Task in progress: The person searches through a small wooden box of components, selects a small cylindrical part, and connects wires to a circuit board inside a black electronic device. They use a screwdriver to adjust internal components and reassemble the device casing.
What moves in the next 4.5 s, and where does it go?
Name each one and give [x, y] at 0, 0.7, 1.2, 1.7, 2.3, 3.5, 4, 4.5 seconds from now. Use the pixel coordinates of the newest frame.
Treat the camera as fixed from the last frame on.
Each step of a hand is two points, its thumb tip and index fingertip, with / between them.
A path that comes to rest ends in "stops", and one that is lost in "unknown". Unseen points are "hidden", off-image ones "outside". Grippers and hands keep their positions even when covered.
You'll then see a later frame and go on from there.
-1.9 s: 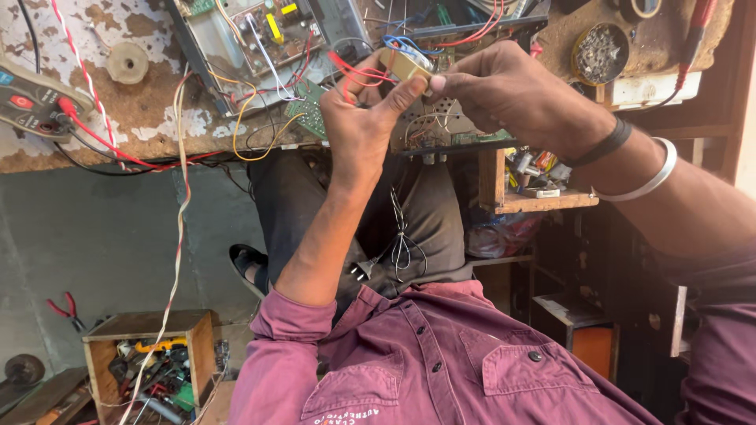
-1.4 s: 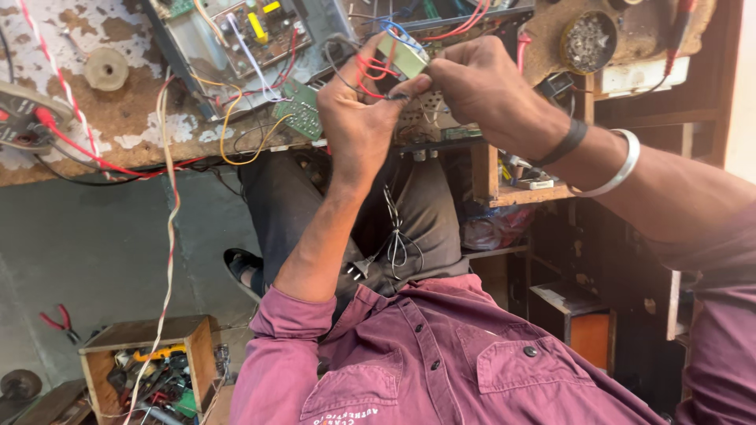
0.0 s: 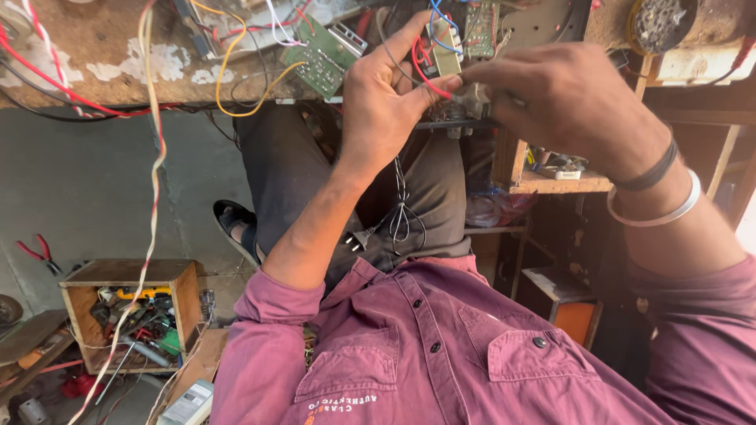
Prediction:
small transformer with red and blue wires: [444, 50] [451, 77] [464, 88] [460, 90] [462, 74] [457, 87] [459, 90] [448, 97]
black open electronic device chassis: [502, 41] [517, 67] [532, 72] [522, 67] [528, 72] [529, 101] [532, 104] [515, 107]
left hand: [456, 83]/[431, 7] [468, 102]/[434, 41] [465, 121]/[449, 52] [454, 123]/[448, 54] [460, 110]/[451, 40] [454, 108]/[427, 89] [438, 103]/[444, 74] [435, 114]/[418, 104]
right hand: [499, 96]/[471, 75] [501, 140]/[470, 140] [502, 143]/[485, 141] [500, 150]/[482, 140] [508, 144]/[489, 125] [506, 145]/[487, 144] [503, 144]/[494, 122] [508, 138]/[487, 154]

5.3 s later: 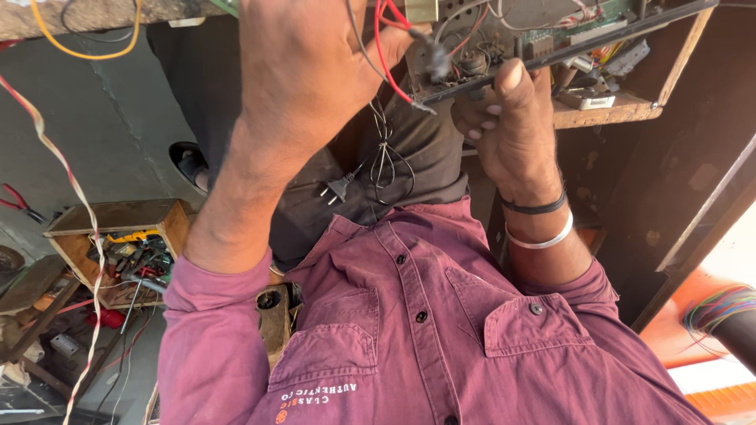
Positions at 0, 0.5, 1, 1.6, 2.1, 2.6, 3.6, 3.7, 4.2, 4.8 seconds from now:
small transformer with red and blue wires: [421, 7] outside outside outside outside outside outside outside outside outside
black open electronic device chassis: [537, 14] [533, 4] outside outside outside outside outside [479, 0] [466, 1] [503, 4]
small metal screw: hidden hidden [324, 121] [349, 150] [379, 143] hidden hidden hidden hidden hidden
left hand: [408, 43]/[363, 24] [367, 42]/outside [247, 95]/[319, 43] [298, 140]/[347, 78] [365, 133]/[379, 127] [403, 25]/[414, 10] [410, 50]/[415, 26] [410, 50]/[413, 26] [413, 49]/[417, 28] [426, 35]/[426, 29]
right hand: [519, 74]/[481, 68] [533, 86]/[473, 75] [416, 137]/[421, 124] [355, 156]/[362, 140] [384, 150]/[389, 143] [500, 103]/[536, 89] outside outside [484, 19]/outside [469, 36]/[473, 11]

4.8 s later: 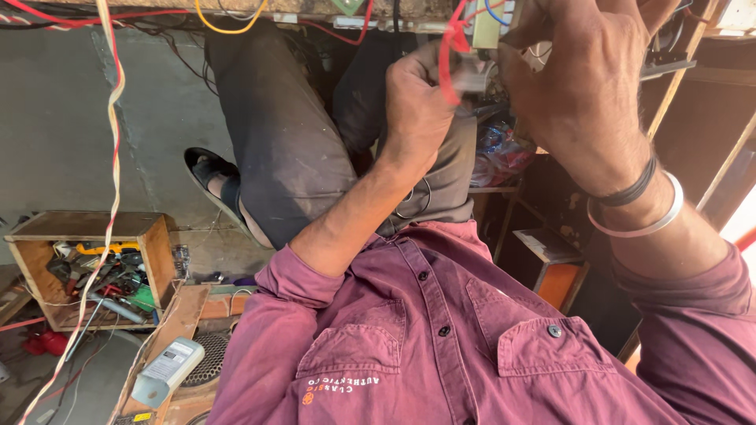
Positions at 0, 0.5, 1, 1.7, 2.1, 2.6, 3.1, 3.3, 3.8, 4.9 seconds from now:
small transformer with red and blue wires: [493, 21] [491, 22] [494, 26] [498, 25] [498, 27] [480, 32] [490, 28] [488, 30] [484, 26] [466, 21]
black open electronic device chassis: [549, 45] [542, 43] [554, 23] [577, 18] [575, 21] [568, 26] [548, 32] [551, 37] [574, 38] [572, 27]
left hand: [477, 65]/[477, 60] [473, 61]/[479, 56] [479, 62]/[481, 64] [482, 64]/[484, 68] [480, 71]/[482, 68] [474, 75]/[479, 65] [472, 65]/[470, 75] [475, 62]/[477, 73] [472, 64]/[468, 70] [470, 73]/[478, 50]
right hand: [526, 64]/[539, 41] [530, 63]/[523, 50] [485, 128]/[495, 72] [470, 157]/[490, 61] [482, 145]/[497, 60] [484, 137]/[504, 58] [495, 141]/[510, 41] [498, 140]/[515, 42] [492, 160]/[504, 156] [458, 118]/[464, 107]

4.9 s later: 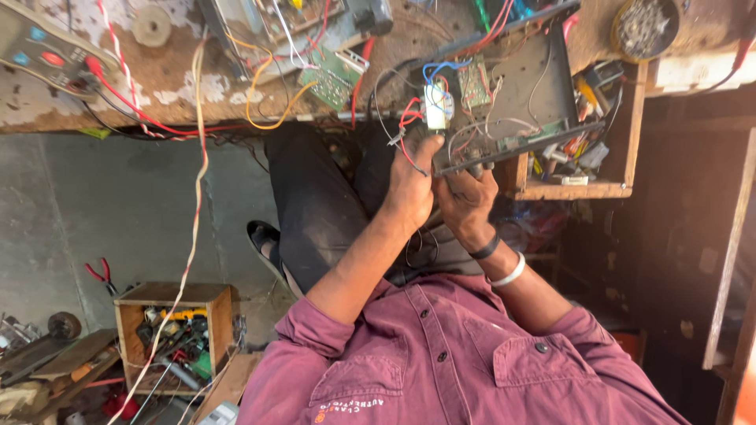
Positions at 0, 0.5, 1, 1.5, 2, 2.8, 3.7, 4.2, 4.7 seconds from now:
black open electronic device chassis: [502, 94] [503, 93] [504, 89] [508, 86] [513, 95] [496, 110] [493, 105] [492, 101] [494, 98]
left hand: [440, 137]/[446, 121] [441, 141]/[446, 124] [441, 140]/[447, 124] [448, 136]/[448, 134] [450, 137]/[451, 136] [444, 139]/[448, 144] [435, 133]/[439, 133] stops
right hand: [442, 174]/[442, 164] [437, 164]/[443, 155] [428, 163]/[442, 145] [482, 202]/[483, 205] [487, 144]/[488, 140] [479, 138]/[448, 134] [458, 134]/[439, 131] [455, 142]/[406, 133] [449, 134]/[414, 131]

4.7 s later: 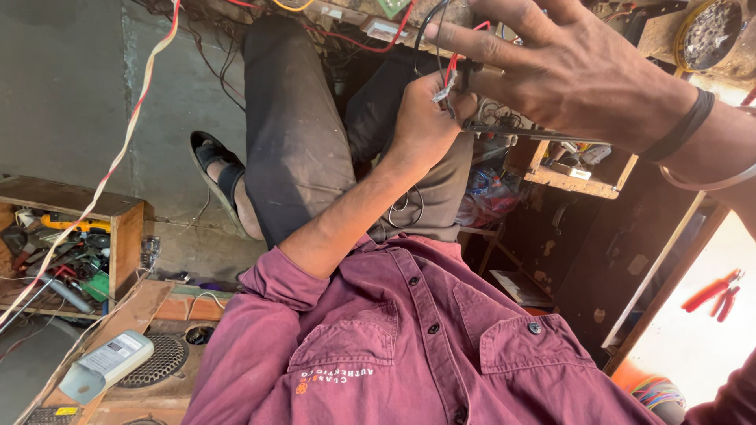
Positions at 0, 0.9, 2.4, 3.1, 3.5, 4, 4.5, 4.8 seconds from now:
right hand: [514, 100]/[477, 85] [508, 93]/[471, 76] [509, 92]/[467, 77] [506, 104]/[468, 83] [515, 98]/[479, 96] [523, 97]/[485, 100] [514, 92]/[481, 89] [505, 94]/[456, 96]

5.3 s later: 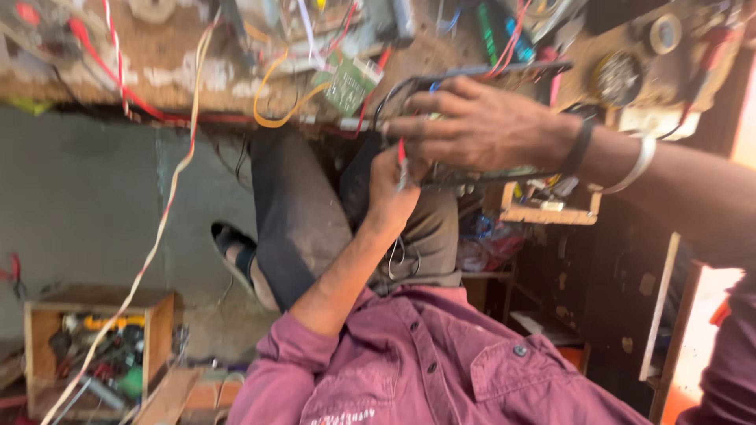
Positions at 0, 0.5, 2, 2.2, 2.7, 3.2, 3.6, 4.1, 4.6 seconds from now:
small transformer with red and blue wires: hidden hidden [432, 129] [425, 131] [423, 136] [414, 136] [429, 129] [439, 119] [434, 123]
black open electronic device chassis: [484, 128] [486, 128] [483, 132] [479, 134] [473, 137] [470, 131] [498, 127] stops
left hand: [424, 157]/[429, 156] [428, 164]/[431, 160] [427, 166]/[424, 164] [425, 162]/[423, 157] [431, 161]/[416, 146] [424, 161]/[404, 141] [429, 160]/[404, 128] [414, 158]/[411, 150] [417, 161]/[427, 155]
right hand: [449, 154]/[419, 152] [443, 155]/[417, 137] [535, 165]/[554, 138] [602, 203]/[606, 196] [530, 209]/[533, 201] [589, 140]/[576, 139] [561, 95]/[565, 89] [540, 181]/[568, 120] [539, 187]/[558, 151]

